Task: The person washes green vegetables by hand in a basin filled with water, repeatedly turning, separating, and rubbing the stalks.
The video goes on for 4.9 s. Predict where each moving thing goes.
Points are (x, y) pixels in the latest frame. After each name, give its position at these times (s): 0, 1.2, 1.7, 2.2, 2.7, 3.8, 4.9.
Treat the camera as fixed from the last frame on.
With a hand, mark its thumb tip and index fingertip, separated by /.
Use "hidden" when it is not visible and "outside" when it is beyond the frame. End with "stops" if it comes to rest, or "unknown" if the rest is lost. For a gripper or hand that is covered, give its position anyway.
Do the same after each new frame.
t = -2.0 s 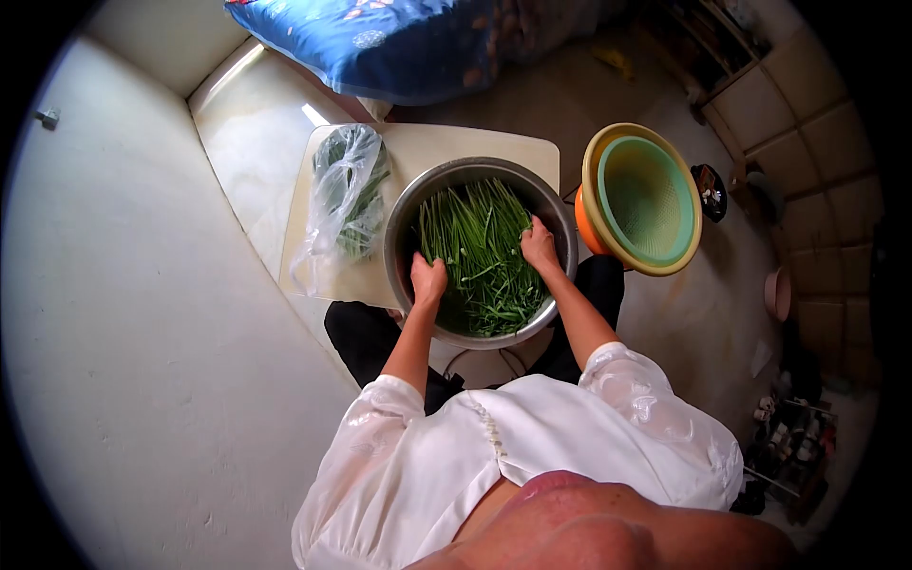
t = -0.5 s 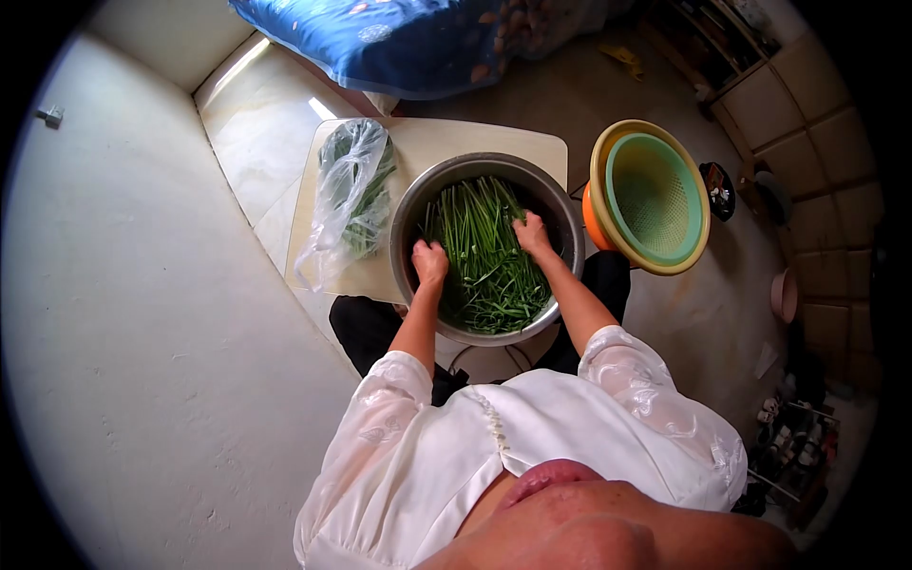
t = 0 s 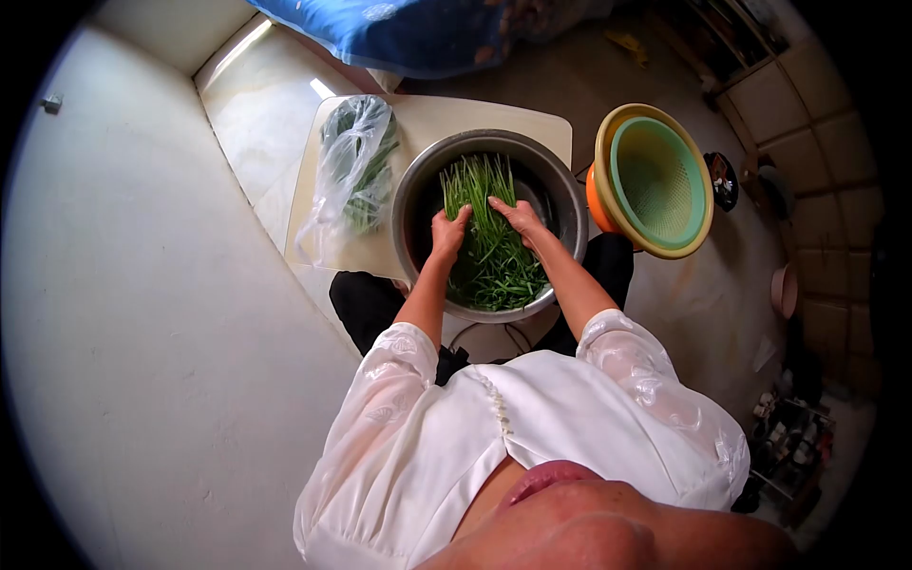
left hand: (468, 206)/(463, 207) (445, 190)/(433, 207) (470, 191)/(465, 191) (458, 198)/(445, 195) (452, 202)/(441, 205) (466, 247)/(438, 217) (483, 262)/(466, 230)
right hand: (493, 199)/(504, 206) (507, 176)/(518, 178) (482, 183)/(485, 184) (491, 186)/(510, 175) (507, 185)/(522, 175) (490, 215)/(498, 193) (497, 229)/(499, 204)

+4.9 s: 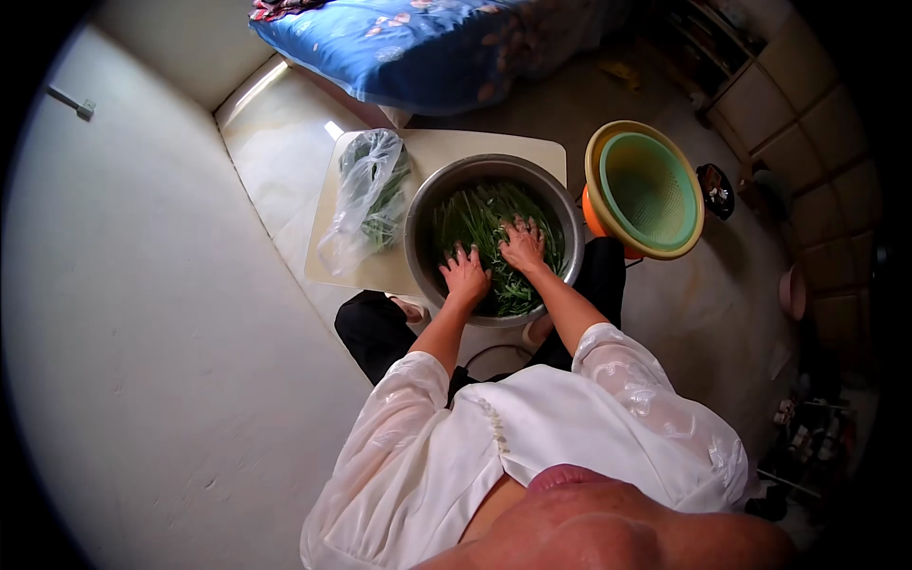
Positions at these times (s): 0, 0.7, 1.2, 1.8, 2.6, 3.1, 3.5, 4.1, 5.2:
left hand: (488, 273)/(472, 245) (486, 248)/(478, 220) (481, 245)/(468, 217) (478, 244)/(465, 218) (488, 250)/(474, 226) (485, 258)/(476, 231) (483, 265)/(473, 237) (489, 266)/(479, 239) (454, 250)/(442, 226)
right hand: (500, 244)/(501, 221) (497, 236)/(492, 217) (501, 231)/(498, 210) (489, 228)/(487, 208) (501, 230)/(502, 211) (495, 245)/(491, 228) (497, 253)/(493, 236) (509, 248)/(505, 225) (500, 286)/(494, 272)

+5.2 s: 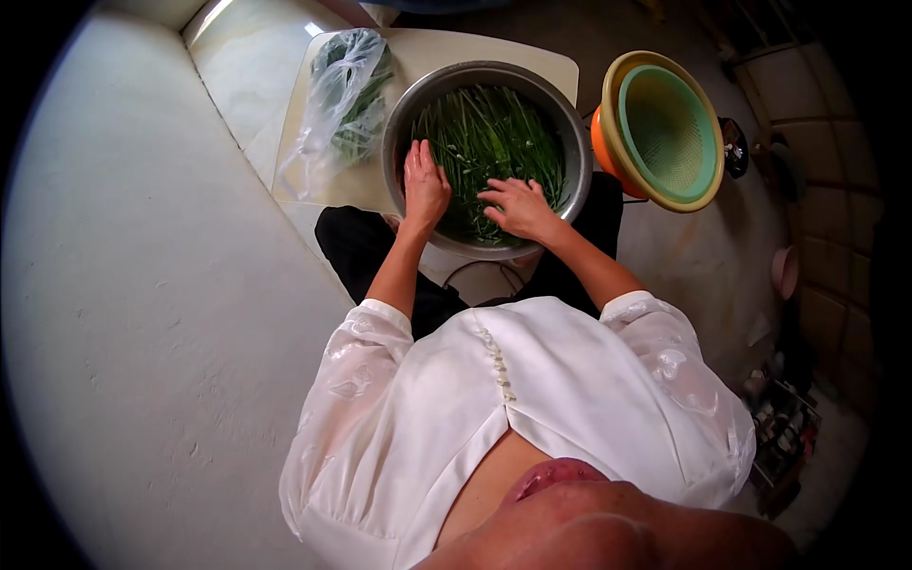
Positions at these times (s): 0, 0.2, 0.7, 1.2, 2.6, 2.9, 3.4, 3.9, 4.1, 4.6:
left hand: (440, 168)/(427, 141) (456, 168)/(438, 139) (464, 145)/(449, 147) (463, 149)/(439, 138) (457, 182)/(439, 173) (467, 183)/(435, 153) (475, 202)/(452, 169) (464, 203)/(460, 183) (453, 186)/(456, 167) (441, 155)/(410, 140)
right hand: (491, 213)/(485, 196) (487, 214)/(486, 203) (498, 133)/(521, 134) (495, 139)/(502, 127) (512, 169)/(517, 145) (493, 172)/(495, 143) (499, 203)/(496, 175) (509, 216)/(493, 197) (519, 206)/(503, 183) (541, 170)/(522, 145)

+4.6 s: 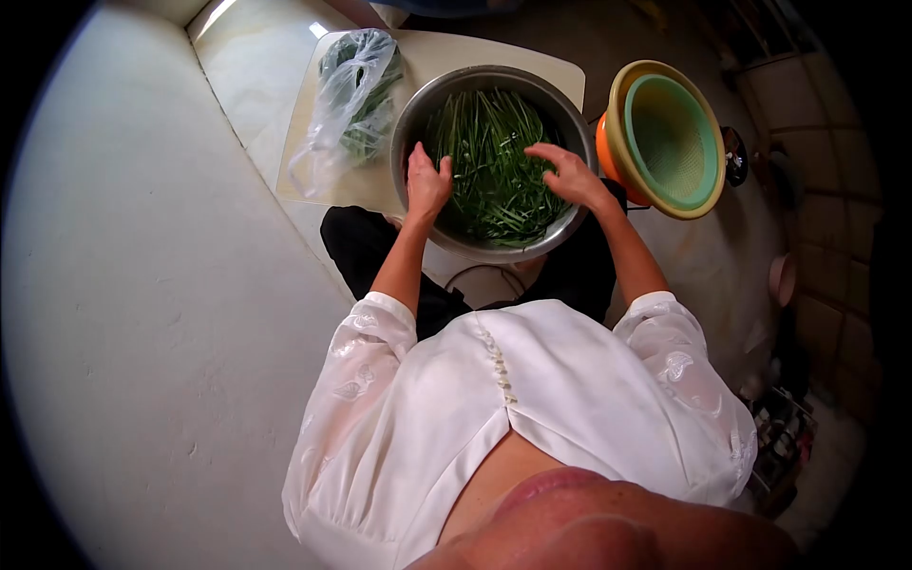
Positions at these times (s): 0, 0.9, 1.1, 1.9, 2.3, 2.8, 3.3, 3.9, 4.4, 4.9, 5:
left hand: (450, 157)/(419, 141) (486, 134)/(473, 142) (478, 137)/(462, 143) (442, 160)/(440, 158) (452, 146)/(445, 148) (482, 136)/(475, 143) (476, 147)/(457, 143) (452, 136)/(432, 144) (490, 123)/(485, 126) (477, 131)/(460, 126) (476, 133)/(461, 129)
right hand: (549, 175)/(531, 149) (489, 136)/(502, 144) (504, 146)/(512, 128) (535, 138)/(550, 134) (531, 121)/(535, 128) (492, 131)/(511, 142) (501, 136)/(520, 132) (527, 121)/(548, 119) (488, 118)/(497, 135) (509, 118)/(520, 120) (503, 121)/(517, 122)

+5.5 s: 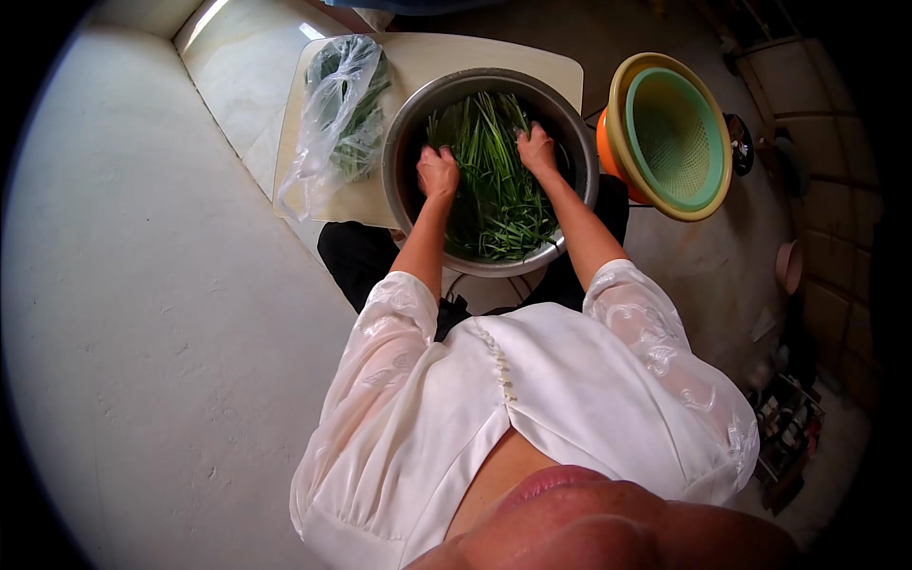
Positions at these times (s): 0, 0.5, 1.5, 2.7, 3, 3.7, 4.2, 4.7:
bunch of long green vegetable stalks: (492, 175) (490, 180) (502, 148) (488, 171) stops
left hand: (448, 144)/(436, 152) (473, 130)/(462, 149) (498, 118)/(496, 99) (446, 161)/(436, 165) (442, 165)/(435, 164) (435, 168)/(435, 167) (424, 160)/(432, 165) (434, 144)/(423, 143)
right hand: (514, 130)/(533, 123) (485, 132)/(497, 140) (504, 122)/(510, 104) (516, 135)/(531, 112) (494, 152)/(499, 126) (477, 170)/(472, 150) (465, 181)/(454, 161) (485, 168)/(479, 146)

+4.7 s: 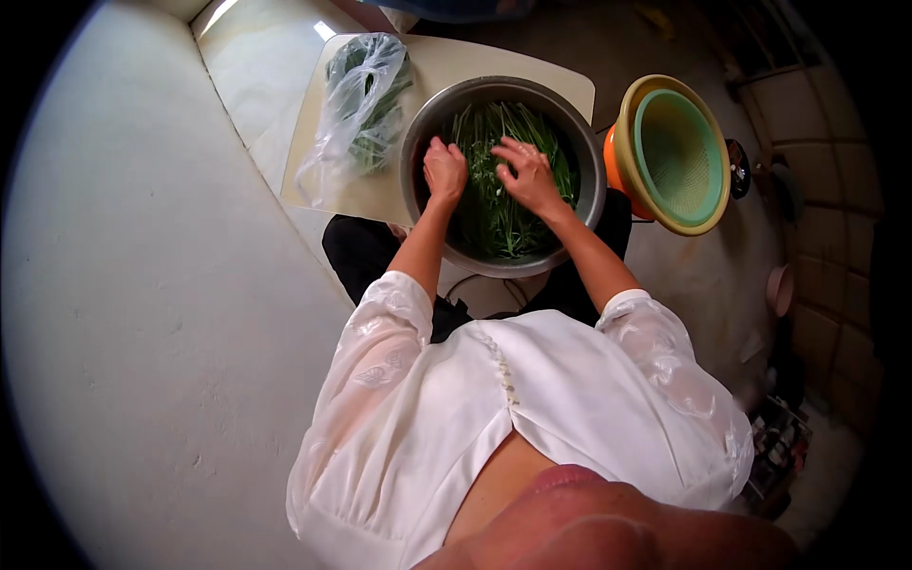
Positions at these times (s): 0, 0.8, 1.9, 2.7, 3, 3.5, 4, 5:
left hand: (452, 144)/(441, 143) (502, 161)/(494, 130) (484, 161)/(474, 133) (488, 164)/(482, 138) (488, 172)/(482, 142) (490, 196)/(488, 167) (474, 165)/(457, 166) (462, 169)/(446, 171)
right hand: (500, 171)/(496, 150) (517, 157)/(520, 138) (499, 153)/(500, 131) (504, 165)/(503, 147) (503, 166)/(500, 144) (508, 189)/(505, 171) (517, 157)/(524, 152) (533, 153)/(548, 144)

